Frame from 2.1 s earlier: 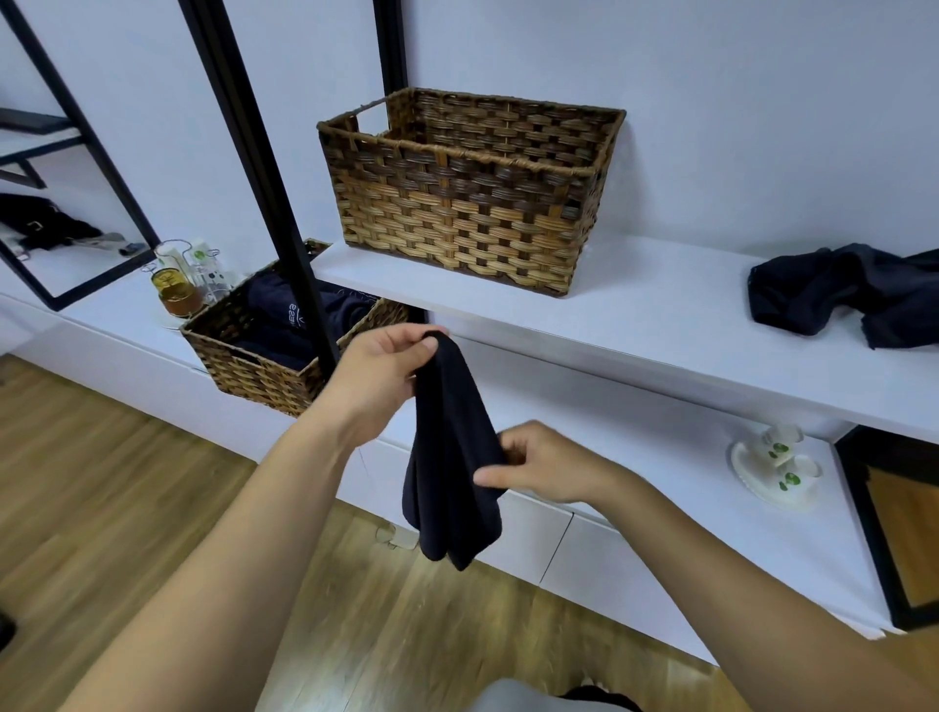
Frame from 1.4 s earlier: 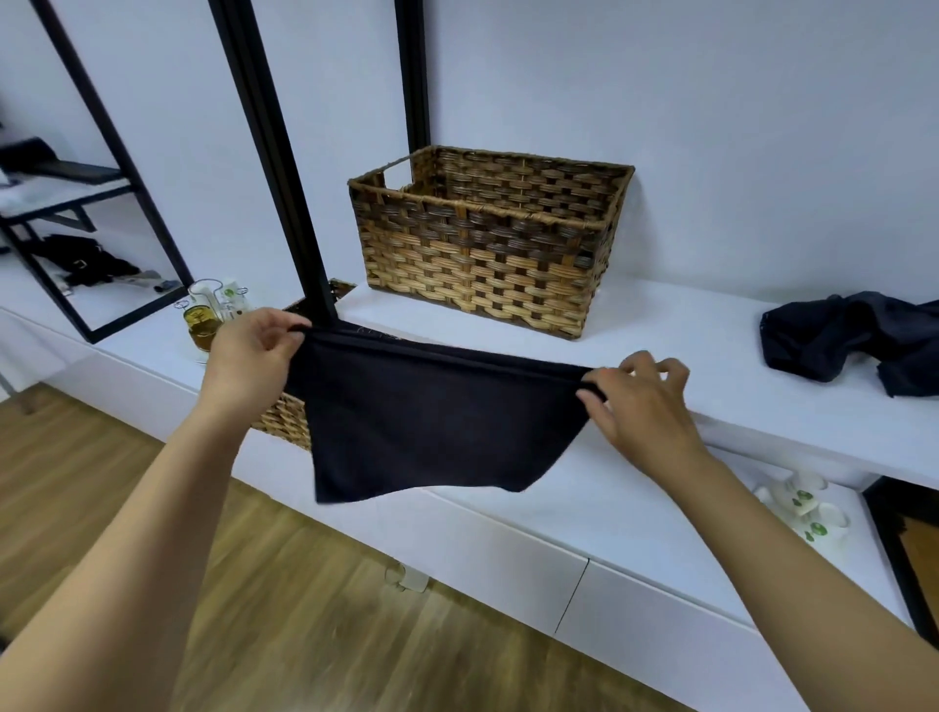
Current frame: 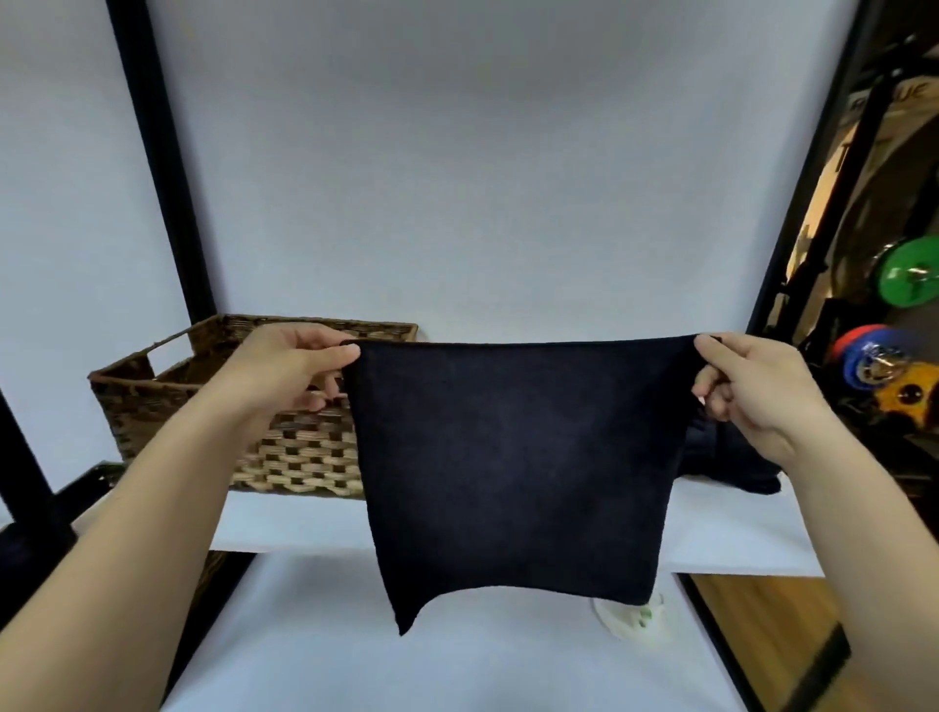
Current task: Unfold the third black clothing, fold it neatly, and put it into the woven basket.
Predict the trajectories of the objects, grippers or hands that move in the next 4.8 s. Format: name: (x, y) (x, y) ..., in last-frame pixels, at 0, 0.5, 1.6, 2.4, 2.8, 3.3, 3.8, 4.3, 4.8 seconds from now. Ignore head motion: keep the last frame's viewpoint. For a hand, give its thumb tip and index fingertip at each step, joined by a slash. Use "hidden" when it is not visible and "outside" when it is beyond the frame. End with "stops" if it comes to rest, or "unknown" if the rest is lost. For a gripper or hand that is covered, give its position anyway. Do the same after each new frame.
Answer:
black cloth with white logo: (516, 462) (557, 324) (542, 469) (495, 434) (509, 450) (510, 448) (489, 413) (486, 424) (514, 400)
left hand: (359, 347)/(356, 346) (430, 217)/(427, 216) (450, 515)/(468, 507) (468, 472)/(478, 456) (460, 467)/(469, 461) (454, 431)/(463, 426) (421, 319)/(426, 324) (415, 300)/(419, 303) (445, 261)/(449, 264)
right hand: (699, 337)/(684, 347) (701, 227)/(693, 232) (624, 444)/(628, 445) (492, 478)/(484, 466) (582, 504)/(584, 497) (582, 480)/(566, 488) (565, 349)/(581, 352) (577, 326)/(579, 324) (579, 272)/(582, 268)

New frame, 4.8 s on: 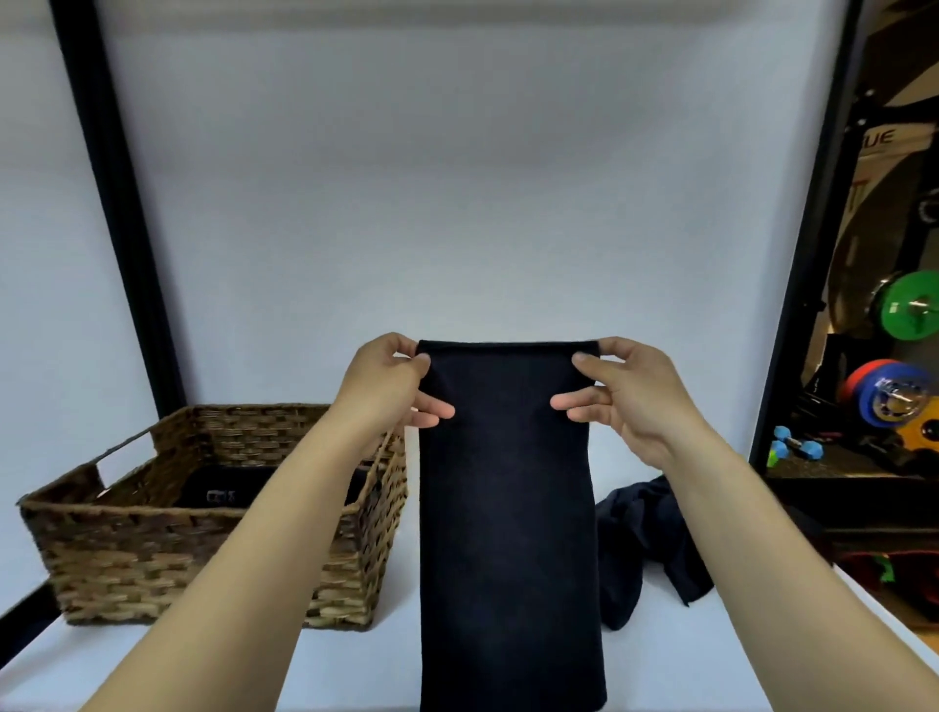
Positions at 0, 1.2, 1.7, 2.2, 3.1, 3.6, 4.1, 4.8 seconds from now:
black cloth with white logo: (508, 521) (485, 602) (491, 591) (485, 586) (495, 596) (493, 594) (490, 599) (485, 592)
left hand: (419, 357)/(425, 360) outside/(468, 692) (443, 645)/(429, 659) (509, 703)/(520, 674) (465, 629)/(452, 677) (501, 683)/(489, 648) (496, 642)/(479, 663) (494, 649)/(478, 629)
right hand: (573, 363)/(576, 356) outside/(545, 676) (548, 643)/(585, 664) (538, 656)/(540, 651) (547, 631)/(573, 670) (544, 633)/(560, 645) (539, 648)/(556, 657) (521, 626)/(534, 629)

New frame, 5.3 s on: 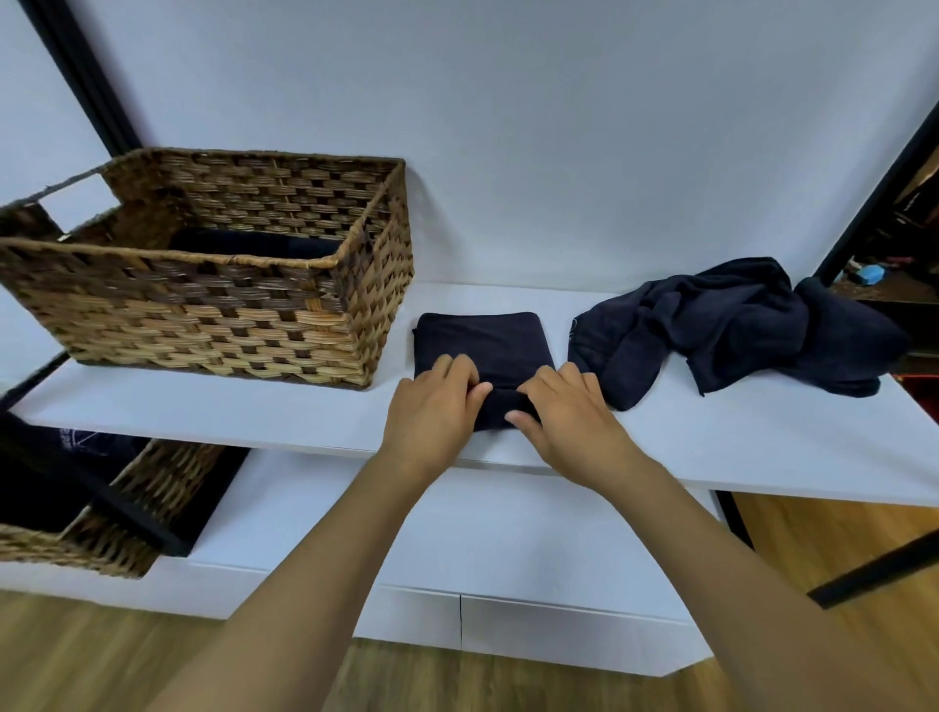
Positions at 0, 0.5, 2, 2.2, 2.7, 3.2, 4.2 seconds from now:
black cloth with white logo: (490, 367) (489, 357) (499, 361) (504, 373) (498, 380) (508, 377) (509, 354)
left hand: (477, 376)/(466, 392) (485, 364)/(464, 397) (486, 332)/(471, 355) (486, 367)/(468, 380) (491, 338)/(470, 371) (487, 345)/(468, 372) (502, 373)/(480, 354)
right hand: (511, 407)/(525, 399) (515, 370)/(534, 389) (517, 339)/(535, 372) (519, 336)/(541, 373) (522, 360)/(543, 379) (523, 338)/(537, 362) (530, 322)/(543, 329)

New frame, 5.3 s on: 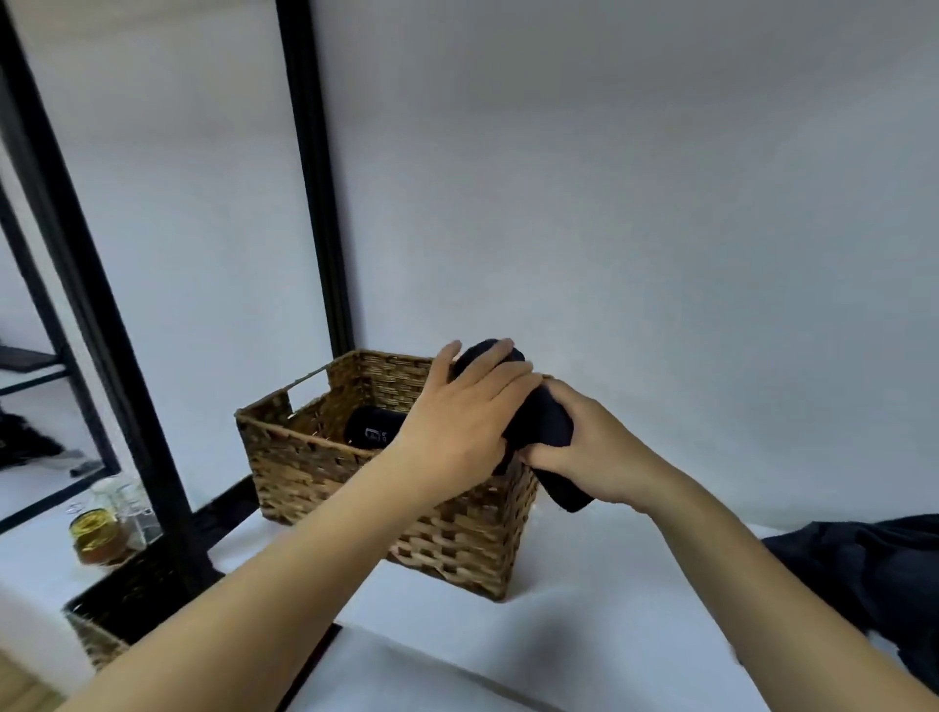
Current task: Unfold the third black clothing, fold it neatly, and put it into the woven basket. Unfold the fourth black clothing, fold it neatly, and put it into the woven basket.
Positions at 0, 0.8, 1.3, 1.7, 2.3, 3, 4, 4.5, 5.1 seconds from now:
black cloth with white logo: (534, 421) (389, 413) (381, 439) (377, 446) (378, 445) (379, 446) (414, 446) stops
left hand: (497, 429)/(524, 373) (359, 434)/(375, 412) (349, 450)/(380, 415) (351, 447)/(371, 430) (351, 451)/(384, 420) (351, 448)/(372, 428) (484, 349)/(488, 291) (803, 529)/(793, 470) (786, 596)/(789, 602)
right hand: (518, 451)/(508, 391) (403, 430)/(422, 417) (397, 456)/(418, 423) (392, 456)/(418, 439) (392, 461)/(411, 433) (395, 471)/(414, 437) (490, 353)/(516, 306) (830, 544)/(860, 500) outside/(930, 645)

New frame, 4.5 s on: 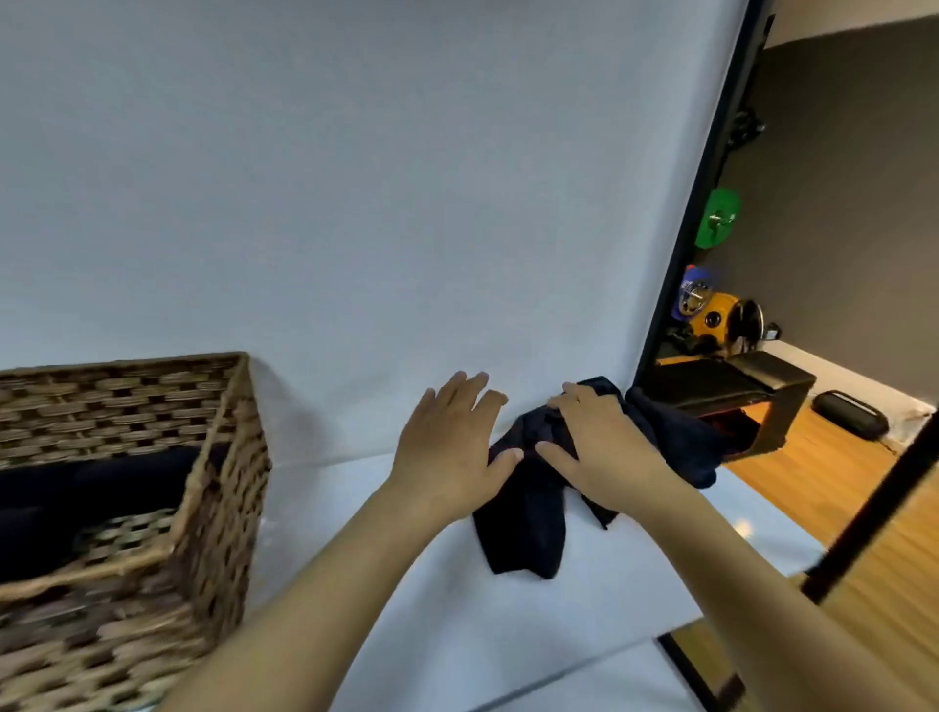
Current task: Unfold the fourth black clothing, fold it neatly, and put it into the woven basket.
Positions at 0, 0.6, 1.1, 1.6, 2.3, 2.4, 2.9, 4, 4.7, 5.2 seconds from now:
black cloth with white logo: (540, 477) (573, 464) (612, 432) (559, 472) (558, 463) (543, 490) (529, 479) (480, 638) (503, 617) outside
left hand: (523, 443)/(506, 390) (517, 495)/(520, 500) (527, 377)/(531, 391) (524, 473)/(497, 452) (474, 421)/(443, 447) (451, 472)/(417, 497) (402, 414)/(405, 438) outside (358, 611)/(365, 632) outside
right hand: (539, 443)/(549, 396) (610, 476)/(598, 483) (657, 359)/(659, 353) (564, 497)/(573, 477) (567, 424)/(571, 437) (540, 494)/(553, 492) (576, 415)/(576, 421) (510, 547)/(518, 528) (542, 518)/(556, 520) outside

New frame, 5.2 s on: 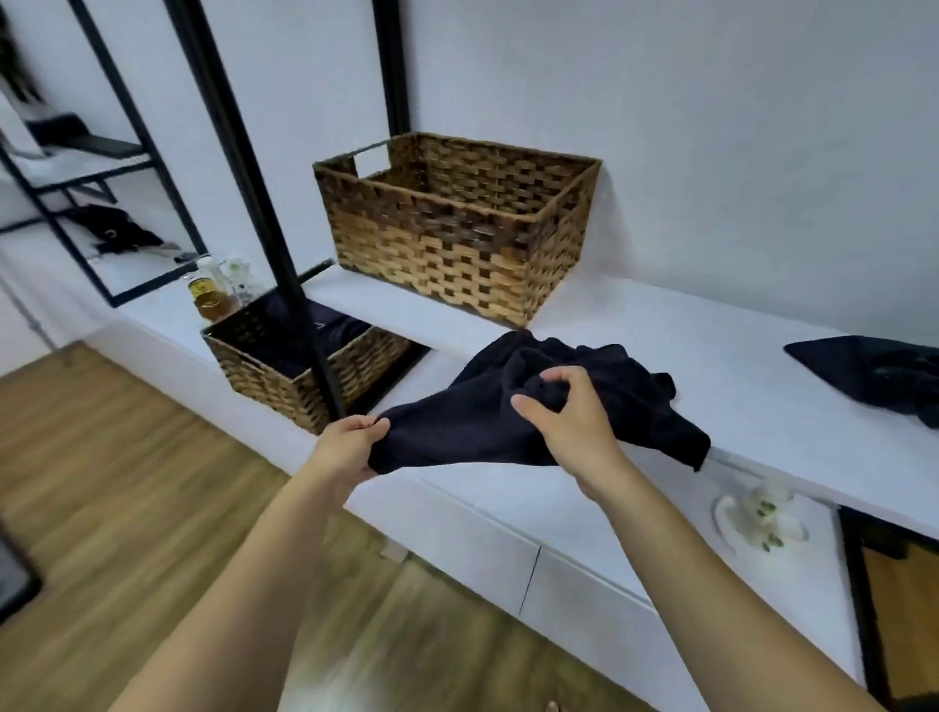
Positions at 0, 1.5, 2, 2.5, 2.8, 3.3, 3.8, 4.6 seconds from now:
black cloth with white logo: (514, 404) (351, 617) (376, 609) (361, 559) (374, 557) (352, 547) (451, 579) (389, 487)
left hand: (385, 424)/(384, 432) (181, 537)/(185, 523) (214, 526)/(221, 509) (195, 515)/(217, 503) (228, 511)/(251, 493) (220, 480)/(221, 484) (422, 485)/(416, 471) (282, 361)/(295, 365)
right hand: (515, 393)/(538, 379) (457, 513)/(450, 511) (473, 569)/(485, 573) (496, 465)/(487, 475) (492, 448)/(498, 475) (476, 472)/(478, 470) (412, 470)/(409, 471) (485, 512)/(506, 515)

